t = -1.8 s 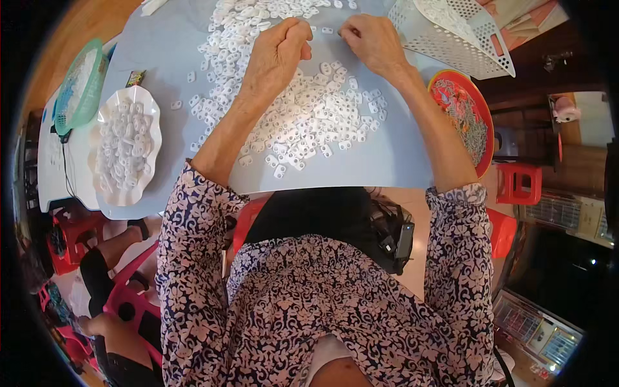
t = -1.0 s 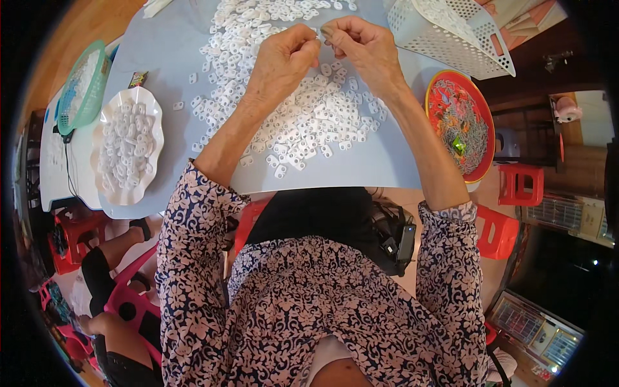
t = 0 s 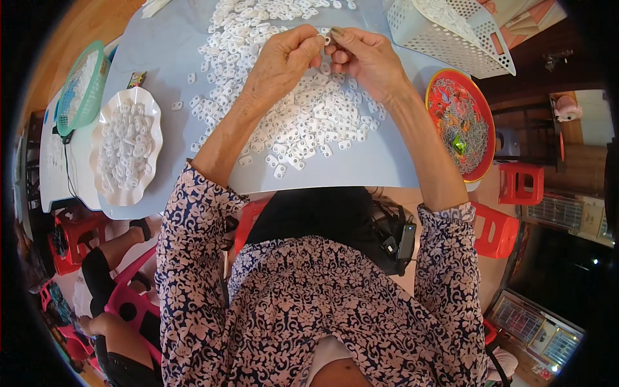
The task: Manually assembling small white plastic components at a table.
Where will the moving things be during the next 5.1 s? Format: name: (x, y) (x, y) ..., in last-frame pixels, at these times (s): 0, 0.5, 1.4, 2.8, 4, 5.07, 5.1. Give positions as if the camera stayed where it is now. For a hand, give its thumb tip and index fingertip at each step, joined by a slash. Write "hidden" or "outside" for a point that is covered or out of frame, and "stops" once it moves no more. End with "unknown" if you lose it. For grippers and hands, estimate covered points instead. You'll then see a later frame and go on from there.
small white plastic piece: (327, 40) (317, 38) (321, 45) (329, 59) (327, 48) stops
left hand: (320, 40)/(318, 55) (306, 43)/(311, 53) (306, 43)/(311, 53) (318, 50)/(324, 59) (319, 48)/(326, 56) stops
right hand: (338, 32)/(327, 42) (322, 41)/(319, 45) (326, 46)/(316, 42) (445, 84)/(446, 81) (337, 41)/(336, 33) stops

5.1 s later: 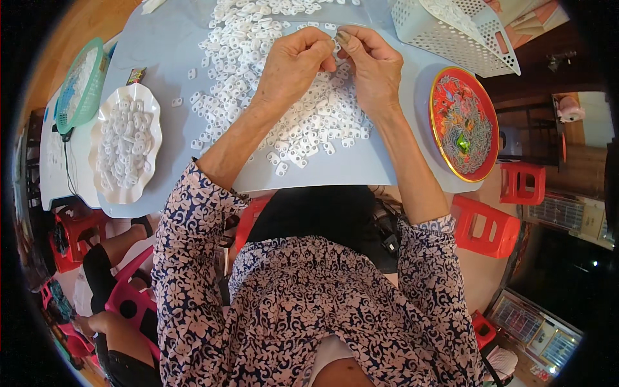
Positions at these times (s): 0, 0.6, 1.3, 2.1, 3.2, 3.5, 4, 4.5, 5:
small white plastic piece: (336, 45) (338, 48) (339, 49) (336, 48) (344, 52) (340, 53) (342, 54) stops
left hand: (331, 43)/(336, 53) (331, 45)/(337, 55) (331, 45)/(336, 57) (329, 44)/(332, 57) (338, 51)/(341, 63) (334, 50)/(336, 62) (336, 55)/(338, 62) (336, 53)/(336, 67) (338, 55)/(336, 70)
right hand: (344, 36)/(341, 30) (341, 37)/(346, 30) (343, 36)/(340, 44) (346, 41)/(336, 49) (346, 40)/(343, 50) (347, 38)/(343, 35) stops

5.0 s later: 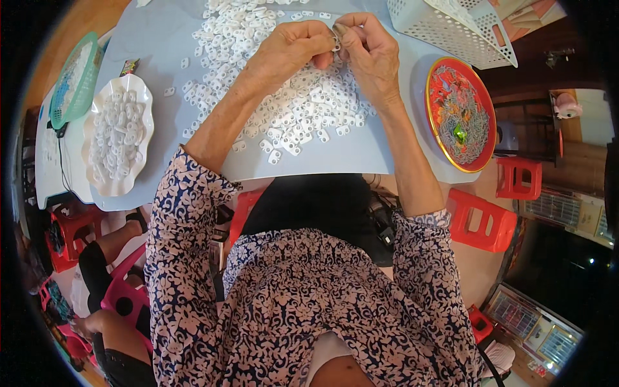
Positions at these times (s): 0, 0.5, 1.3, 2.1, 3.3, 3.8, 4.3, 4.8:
small white plastic piece: (337, 45) (329, 35) (331, 37) (333, 42) (336, 35) (330, 32) hidden hidden
left hand: (331, 43)/(329, 58) (323, 34)/(326, 47) (324, 35)/(324, 51) (327, 41)/(325, 56) (331, 38)/(333, 45) (325, 30)/(334, 41) (309, 43)/(306, 44) (318, 54)/(314, 51)
right hand: (343, 30)/(338, 26) (342, 29)/(332, 31) (341, 34)/(337, 22) (343, 38)/(336, 27) (341, 28)/(337, 36) (340, 29)/(335, 31) (355, 25)/(350, 22) (351, 29)/(344, 27)

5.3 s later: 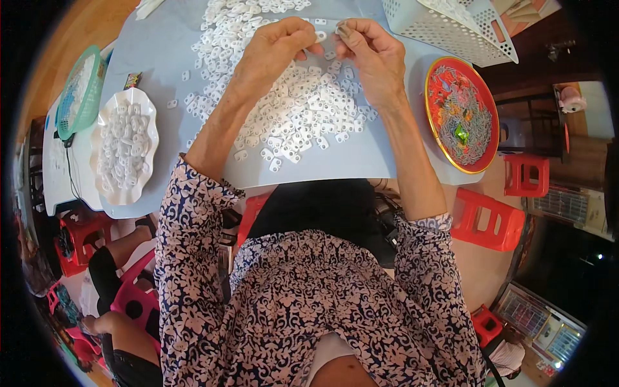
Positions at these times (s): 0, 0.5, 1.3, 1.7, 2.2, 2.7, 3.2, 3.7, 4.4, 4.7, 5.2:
left hand: (312, 35)/(319, 41) (308, 28)/(316, 36) (310, 32)/(317, 48) (313, 33)/(312, 52) (315, 33)/(312, 52) (318, 35)/(309, 55) (318, 39)/(310, 59) (313, 39)/(311, 56) outside/(252, 12) outside/(253, 8) outside/(240, 2)
right hand: (344, 30)/(337, 28) (326, 45)/(327, 33) (330, 46)/(327, 27) (325, 47)/(325, 26) (317, 52)/(322, 30) (319, 50)/(327, 38) (320, 49)/(326, 41) (328, 38)/(322, 39) (371, 9)/(367, 5) (282, 49)/(277, 46) (278, 64)/(272, 54)

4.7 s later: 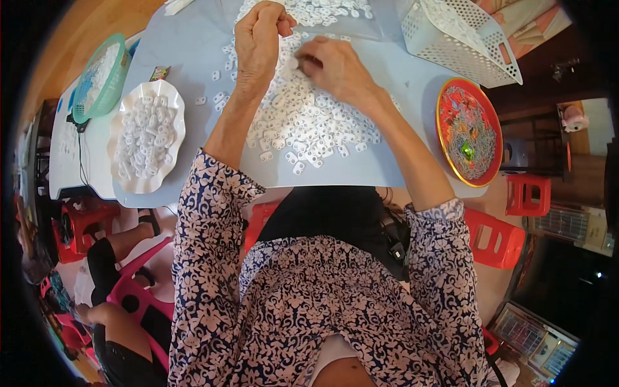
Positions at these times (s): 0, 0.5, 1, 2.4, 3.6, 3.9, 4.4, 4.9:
small white plastic piece: hidden (299, 75) hidden (343, 49) (340, 49) (342, 49) (337, 48) (341, 57)
left hand: (273, 8)/(285, 19) (258, 2)/(273, 12) (286, 13)/(297, 25) (320, 37)/(324, 51) (335, 46)/(337, 58) (333, 52)/(337, 56) (331, 51)/(333, 53) (337, 52)/(341, 58)
right hand: (308, 61)/(302, 58) (303, 75)/(298, 65) (342, 65)/(336, 62) (348, 52)/(343, 54) (351, 54)/(348, 48) (353, 52)/(348, 44) (345, 54)/(343, 50) (368, 52)/(367, 54)

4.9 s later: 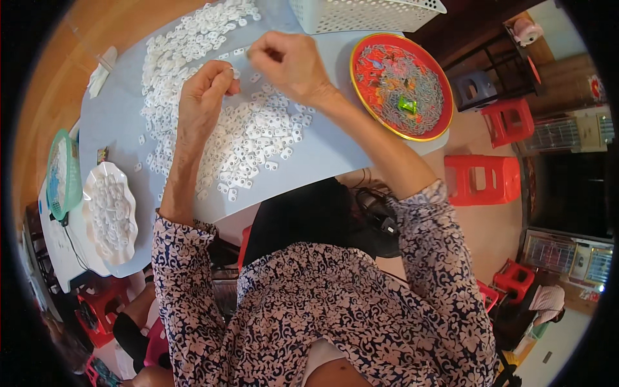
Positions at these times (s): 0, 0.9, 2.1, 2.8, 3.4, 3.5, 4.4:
small white plastic piece: (235, 74) (228, 74) (248, 85) stops
left hand: (228, 71)/(237, 73) (224, 72)/(231, 74) (236, 82)/(242, 90) stops
right hand: (255, 56)/(258, 58) (384, 57)/(378, 53) (262, 82)/(254, 81) (256, 81)/(250, 70) (258, 77)/(249, 71) stops

